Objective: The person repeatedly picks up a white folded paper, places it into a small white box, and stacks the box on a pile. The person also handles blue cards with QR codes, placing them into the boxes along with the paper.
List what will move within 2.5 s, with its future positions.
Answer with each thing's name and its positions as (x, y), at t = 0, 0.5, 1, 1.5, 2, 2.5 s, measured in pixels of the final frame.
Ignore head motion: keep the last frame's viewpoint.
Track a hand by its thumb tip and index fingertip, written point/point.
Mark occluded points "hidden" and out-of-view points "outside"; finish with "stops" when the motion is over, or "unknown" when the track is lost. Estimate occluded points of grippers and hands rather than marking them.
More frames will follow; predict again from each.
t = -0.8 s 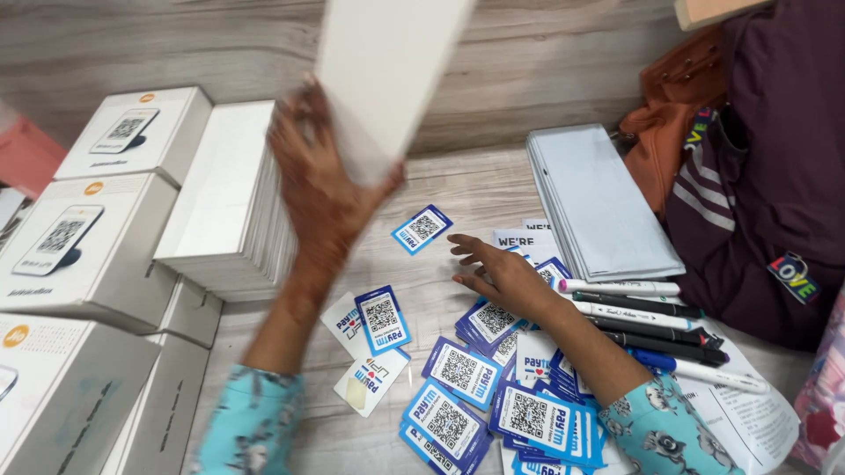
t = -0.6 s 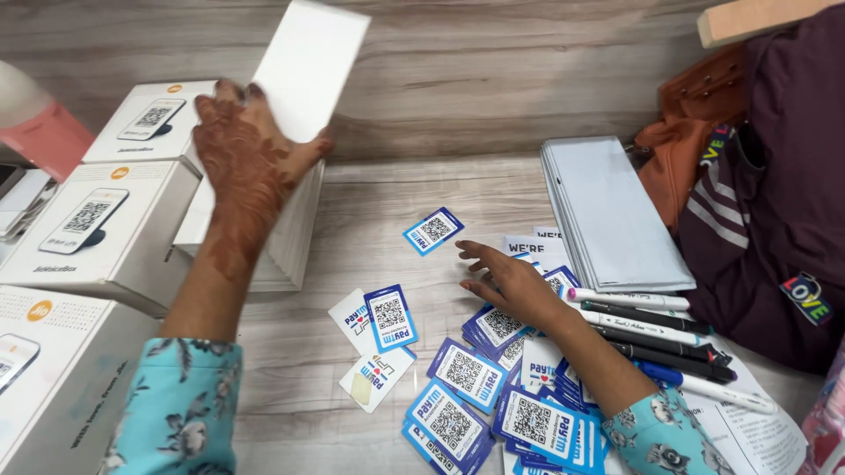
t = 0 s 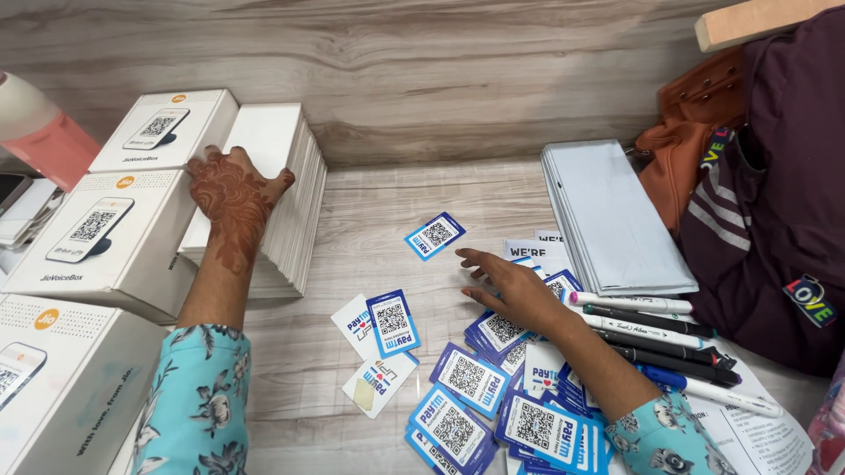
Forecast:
blue Paytm QR card: (434, 236) (434, 236) (440, 234) (449, 308) (469, 329) (466, 335)
left hand: (296, 177)/(241, 170) (293, 175)/(253, 168) (454, 276)/(445, 231) (457, 350)/(449, 314) (470, 336)/(455, 337) (467, 335)/(468, 333)
right hand: (464, 296)/(461, 255) (463, 296)/(460, 256) (471, 300)/(469, 287) (526, 311)/(520, 286) (670, 291)/(669, 274) (607, 304)/(660, 257)

